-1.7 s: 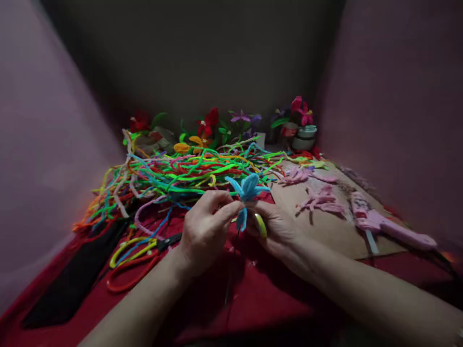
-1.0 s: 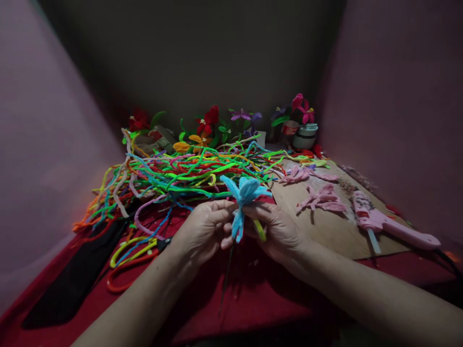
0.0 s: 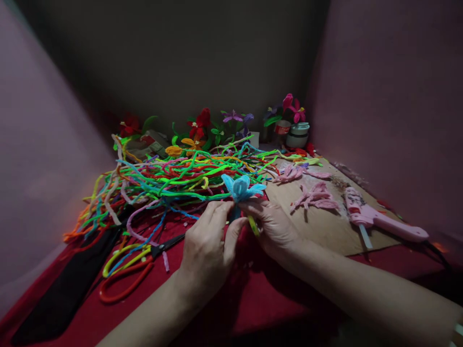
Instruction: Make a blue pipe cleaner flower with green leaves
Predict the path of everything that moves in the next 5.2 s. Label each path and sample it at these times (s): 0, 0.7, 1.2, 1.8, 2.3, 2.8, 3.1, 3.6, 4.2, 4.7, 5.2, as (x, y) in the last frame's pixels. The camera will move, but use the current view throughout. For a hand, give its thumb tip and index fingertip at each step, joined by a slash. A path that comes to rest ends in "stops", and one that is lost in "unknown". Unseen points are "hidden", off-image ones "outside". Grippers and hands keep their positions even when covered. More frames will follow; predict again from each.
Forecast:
blue pipe cleaner flower: (240, 191) (240, 195) (238, 194) (235, 191) (238, 190) (239, 195) (241, 194) (235, 190) (233, 193) (218, 177) (222, 182)
small yellow-green thread spool: (253, 226) (248, 234) (252, 228) (249, 226) (250, 226) (253, 226) (254, 226) (249, 211) hidden hidden hidden
left hand: (240, 222)/(240, 208) (229, 214)/(231, 216) (234, 213)/(227, 218) (234, 208)/(232, 210) (232, 212)/(235, 215) (233, 214)/(231, 225) (235, 213)/(234, 231) (230, 211)/(233, 217) (229, 212)/(231, 228) (215, 200)/(215, 216) (225, 208)/(227, 208)
right hand: (240, 206)/(237, 199) (230, 217)/(232, 211) (238, 211)/(235, 209) (238, 205)/(237, 211) (237, 206)/(234, 204) (239, 210)/(243, 212) (238, 211)/(237, 212) (229, 220)/(227, 207) (233, 211)/(233, 219) (216, 197)/(212, 197) (219, 199)/(213, 197)

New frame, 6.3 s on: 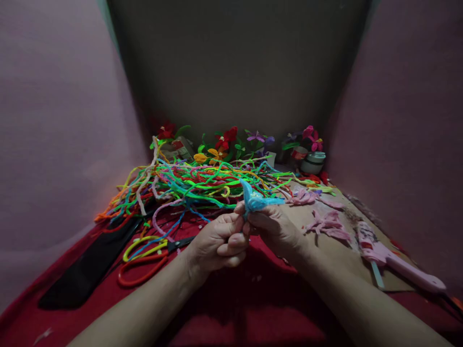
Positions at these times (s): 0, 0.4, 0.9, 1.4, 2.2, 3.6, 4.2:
left hand: (248, 221)/(247, 230) (237, 201)/(244, 214) (243, 215)/(246, 221) (246, 211)/(240, 223) (246, 215)/(245, 228) (243, 218)/(248, 214) (240, 218)/(242, 219)
right hand: (247, 215)/(246, 224) (254, 203)/(248, 203) (247, 208)/(241, 204) (249, 209)/(242, 203) (247, 210)/(242, 204) (250, 209)/(246, 210) (250, 211)/(247, 210)

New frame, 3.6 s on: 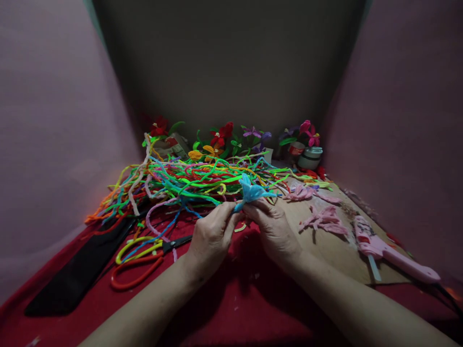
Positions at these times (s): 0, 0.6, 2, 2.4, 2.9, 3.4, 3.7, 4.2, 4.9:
blue pipe cleaner flower: (250, 192) (253, 193) (253, 189) (252, 189) (253, 191) (248, 196) (252, 195) (254, 193) (252, 202)
left hand: (240, 216)/(245, 212) (236, 216)/(238, 217) (245, 212)/(240, 229) (243, 212)/(245, 224) (235, 206)/(234, 211) (230, 206)/(229, 212) (225, 200)/(220, 209) (244, 216)/(238, 208) (235, 222)/(253, 218)

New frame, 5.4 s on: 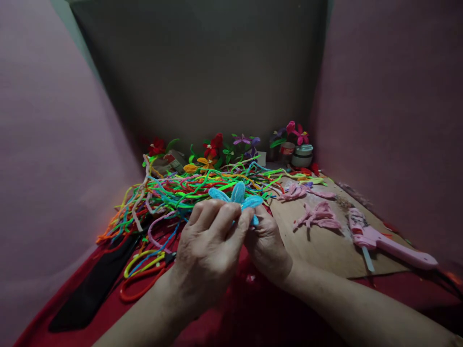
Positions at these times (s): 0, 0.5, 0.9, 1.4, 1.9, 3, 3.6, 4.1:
blue pipe cleaner flower: (239, 200) (239, 206) (237, 208) (246, 219) (249, 216) (244, 195) (246, 198) (236, 195)
left hand: (246, 232)/(254, 213) (228, 217)/(240, 194) (230, 229)/(230, 188) (243, 239)/(256, 209) (245, 232)/(256, 215) (216, 204)/(215, 198) (233, 220)/(239, 219) (231, 209)/(228, 220)
right hand: (234, 222)/(234, 225) (232, 219)/(228, 212) (231, 222)/(226, 212) (234, 237)/(227, 236) (230, 231)/(229, 235) (240, 203)/(244, 214) (239, 206)/(240, 215) (232, 210)/(230, 221)

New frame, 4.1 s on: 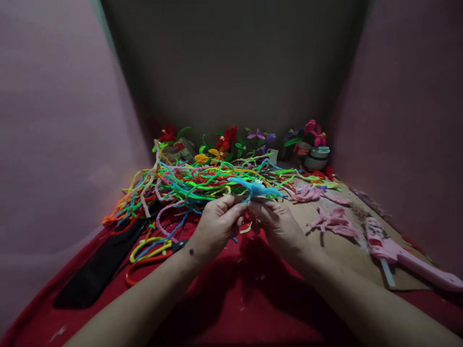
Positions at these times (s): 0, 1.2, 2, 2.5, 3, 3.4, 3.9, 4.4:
blue pipe cleaner flower: (255, 190) (249, 194) (252, 194) (252, 195) (251, 196) (254, 197) (248, 207) (242, 220)
left hand: (249, 204)/(245, 215) (237, 211)/(241, 219) (246, 211)/(248, 223) (243, 212)/(241, 227) (245, 211)/(243, 223) (246, 212)/(251, 225) (217, 186)/(224, 195) (224, 194)/(229, 181)
right hand: (250, 205)/(247, 216) (242, 209)/(239, 207) (248, 207)/(247, 211) (246, 208)/(243, 210) (246, 208)/(238, 203) (248, 209)/(239, 212) (243, 219)/(235, 219) (240, 230)/(235, 238)

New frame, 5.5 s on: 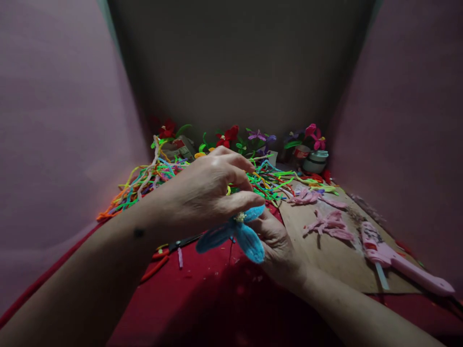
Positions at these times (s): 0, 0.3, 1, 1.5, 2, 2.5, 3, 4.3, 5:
blue pipe cleaner flower: (239, 227) (234, 234) (263, 193) (260, 194) (257, 194) (258, 195) (257, 195) (255, 198) (254, 198)
left hand: (254, 202)/(253, 204) (261, 216)/(260, 222) (255, 219)/(253, 203) (249, 208)/(247, 223) (248, 207)/(250, 215) (245, 218)/(246, 224) (252, 207)/(254, 217) (243, 220)/(248, 223) (248, 210)/(246, 222)
right hand: (236, 231)/(228, 228) (234, 229)/(222, 226) (258, 200)/(248, 196) (251, 204)/(244, 197) (252, 203)/(240, 202) (253, 205)/(244, 206) (249, 205)/(237, 200) (248, 212)/(241, 212) (248, 210)/(239, 204)

